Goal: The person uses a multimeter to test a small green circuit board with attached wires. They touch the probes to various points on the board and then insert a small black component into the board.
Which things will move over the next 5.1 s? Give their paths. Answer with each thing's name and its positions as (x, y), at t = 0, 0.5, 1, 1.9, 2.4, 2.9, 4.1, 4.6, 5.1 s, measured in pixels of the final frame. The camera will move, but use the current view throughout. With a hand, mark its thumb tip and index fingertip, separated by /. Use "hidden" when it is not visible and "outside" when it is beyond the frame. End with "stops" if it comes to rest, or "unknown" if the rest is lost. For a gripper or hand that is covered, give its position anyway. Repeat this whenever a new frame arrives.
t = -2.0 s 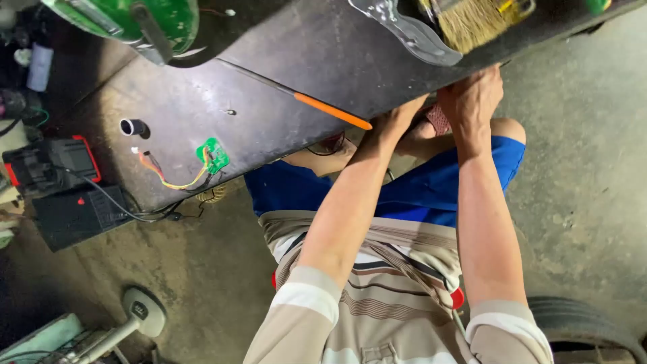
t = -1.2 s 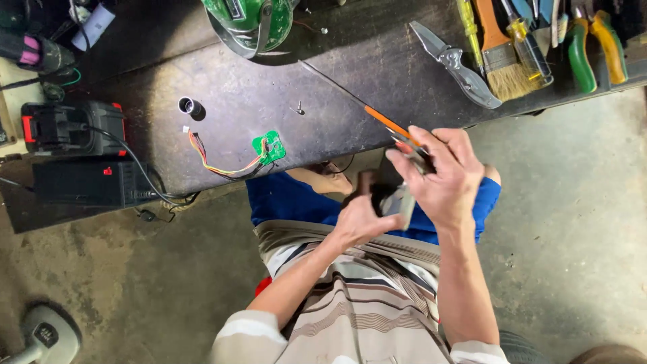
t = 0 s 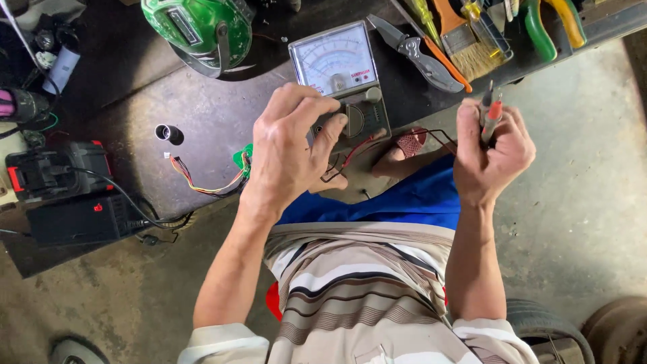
red-tipped test probe: (492, 119) (410, 142) (413, 127) (377, 212) (314, 205) (315, 209) (315, 208) (324, 224) (324, 229)
black-tipped test probe: (485, 109) (398, 142) (403, 125) (356, 212) (290, 208) (277, 213) (296, 180) (295, 206) (297, 214)
green circuit board with wires: (244, 159) (244, 159) (244, 159) (244, 159) (244, 159) (244, 159) (274, 190) (288, 194) (289, 198)
left hand: (342, 117)/(333, 105) (341, 117)/(335, 127) (332, 110)/(336, 126) (355, 218)/(354, 196) (287, 212)/(295, 200) (278, 218)/(285, 205) (237, 193)/(239, 177) (249, 196)/(247, 183) (253, 199)/(247, 185)
right hand: (469, 104)/(471, 137) (374, 153)/(392, 123) (379, 138)/(390, 122) (366, 219)/(356, 228) (319, 213)/(313, 188) (314, 218)/(310, 199) (295, 210)/(293, 199) (302, 227)/(302, 206) (311, 229)/(305, 215)

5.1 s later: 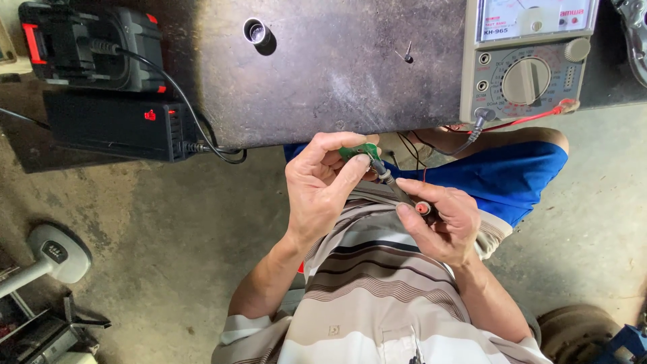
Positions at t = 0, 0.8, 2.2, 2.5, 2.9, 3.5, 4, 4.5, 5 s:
red-tipped test probe: (424, 209) (459, 205) (477, 168) (458, 189) (454, 182) (467, 194) (470, 197) (448, 246) (429, 243)
black-tipped test probe: (390, 182) (430, 168) (427, 143) (435, 142) (445, 139) (446, 153) (445, 148) (415, 215) (405, 213)
green circuit board with wires: (359, 153) (351, 159) (415, 201) (399, 186) (399, 181) (400, 192) (395, 189) (380, 173) (381, 173)
left hand: (366, 158)/(362, 138) (347, 164)/(349, 174) (417, 197)/(421, 194) (408, 194)/(412, 185) (397, 187)/(406, 174) (396, 201)/(407, 197) (395, 201)/(394, 167) (380, 185)/(375, 153) (384, 184)/(374, 154)
right hand: (404, 204)/(402, 188) (432, 200)/(440, 193) (429, 178)/(436, 173) (416, 187)/(421, 180) (425, 179)/(428, 172) (413, 198)/(429, 188) (417, 190)/(426, 178) (423, 236)/(421, 206) (417, 231)/(411, 206)

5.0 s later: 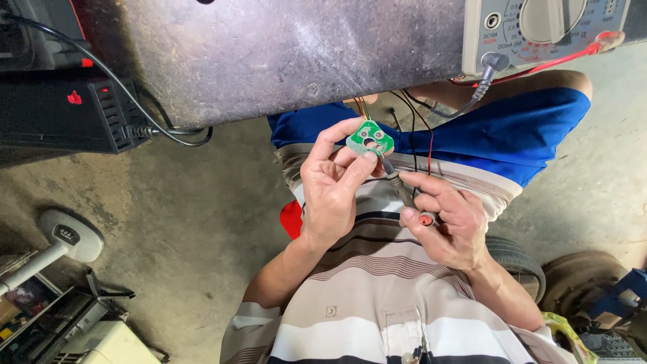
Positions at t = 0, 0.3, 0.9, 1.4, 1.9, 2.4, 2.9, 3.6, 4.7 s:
red-tipped test probe: (427, 218) (418, 219) (399, 218) (411, 206) (406, 204) (397, 205) (400, 200) (403, 197) (400, 208)
black-tipped test probe: (399, 186) (395, 185) (385, 190) (349, 213) hidden hidden hidden hidden (374, 189)
green circuit board with wires: (370, 142) (369, 142) (360, 154) (351, 223) (355, 225) (354, 222) (355, 219) (359, 214) (345, 200)
left hand: (372, 156)/(359, 120) (373, 155)/(359, 122) (366, 166)/(350, 142) (342, 221)/(340, 220) (343, 212)/(333, 226) (340, 214)/(334, 221) (348, 215)/(335, 217) (345, 209)/(340, 215) (348, 205)/(336, 216)
right hand: (413, 205)/(405, 177) (408, 204)/(400, 177) (386, 205)/(385, 177) (416, 209)/(405, 187) (405, 200)/(392, 198) (399, 203)/(382, 199) (398, 196)/(385, 192) (405, 195)/(388, 191) (383, 190)/(381, 184)

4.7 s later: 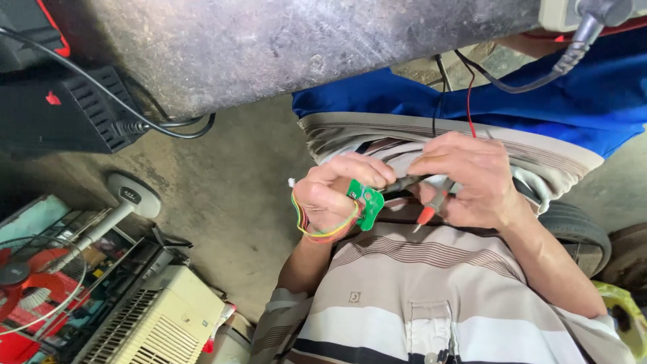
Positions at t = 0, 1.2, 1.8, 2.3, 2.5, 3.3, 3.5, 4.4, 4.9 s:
red-tipped test probe: (435, 204) (458, 192) (476, 203) (513, 203) (484, 213) (391, 158) (385, 114) (454, 110) (441, 110)
black-tipped test probe: (402, 184) (422, 172) (426, 161) (461, 146) (425, 139) (272, 182) (274, 166) (284, 154) (278, 156)
green circuit board with wires: (365, 203) (374, 186) (344, 163) outside outside outside outside outside outside
left hand: (368, 207)/(355, 217) (383, 185)/(362, 170) (349, 184)/(321, 173) (339, 26)/(311, 1) (342, 111)/(334, 96) (310, 86)/(298, 50) (299, 77)/(302, 41) (308, 62)/(305, 23) (295, 67)/(302, 23)
right hand: (415, 181)/(412, 175) (400, 183)/(396, 187) (429, 171)/(416, 155) (459, 170)/(481, 142) (428, 178)/(434, 162) (399, 185)/(353, 60) (373, 91)/outside (381, 56)/(384, 3) (359, 63)/(361, 2)

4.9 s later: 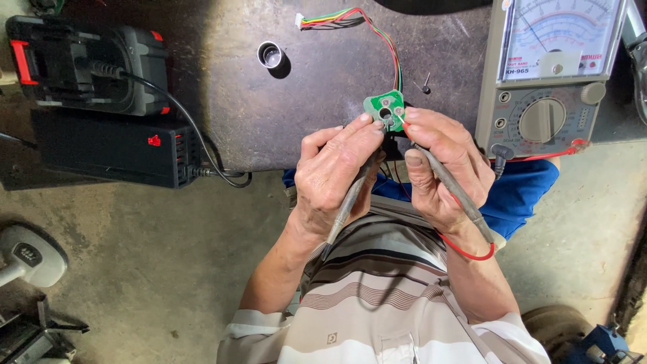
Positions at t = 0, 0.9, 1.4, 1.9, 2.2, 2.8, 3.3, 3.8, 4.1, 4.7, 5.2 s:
red-tipped test probe: (451, 182) (436, 179) (436, 179) (441, 178) (439, 178) (452, 165) (463, 165) (467, 171) (458, 174) stops
right hand: (413, 156)/(411, 130) (396, 142)/(398, 124) (397, 139)/(399, 122) (394, 141)/(398, 122) (393, 139)/(397, 122) (404, 131)/(404, 115) (415, 134)/(410, 117) (418, 137)/(412, 124) (411, 139)/(409, 129) (414, 140)/(411, 127) (413, 136)/(414, 122)

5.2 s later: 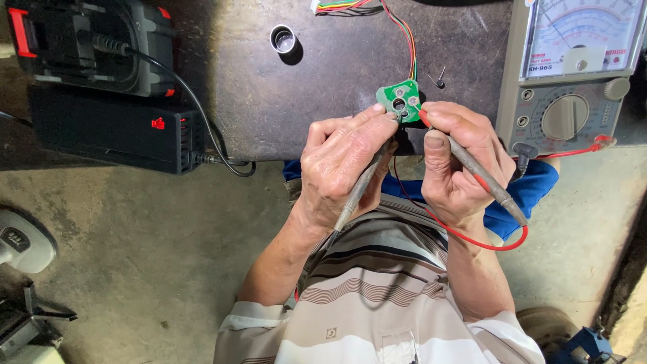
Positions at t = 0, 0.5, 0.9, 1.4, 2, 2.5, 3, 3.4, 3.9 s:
red-tipped test probe: (474, 168) (472, 167) (469, 163) (468, 159) (458, 161) (460, 161) (462, 162) (461, 161) (469, 158)
right hand: (428, 129)/(429, 115) (427, 127)/(428, 113) (424, 126)/(425, 107) (425, 124)/(428, 103) (410, 122)/(415, 105) (413, 121)/(417, 104) (416, 122)/(419, 104) (411, 123)/(415, 106) (423, 122)/(425, 103)

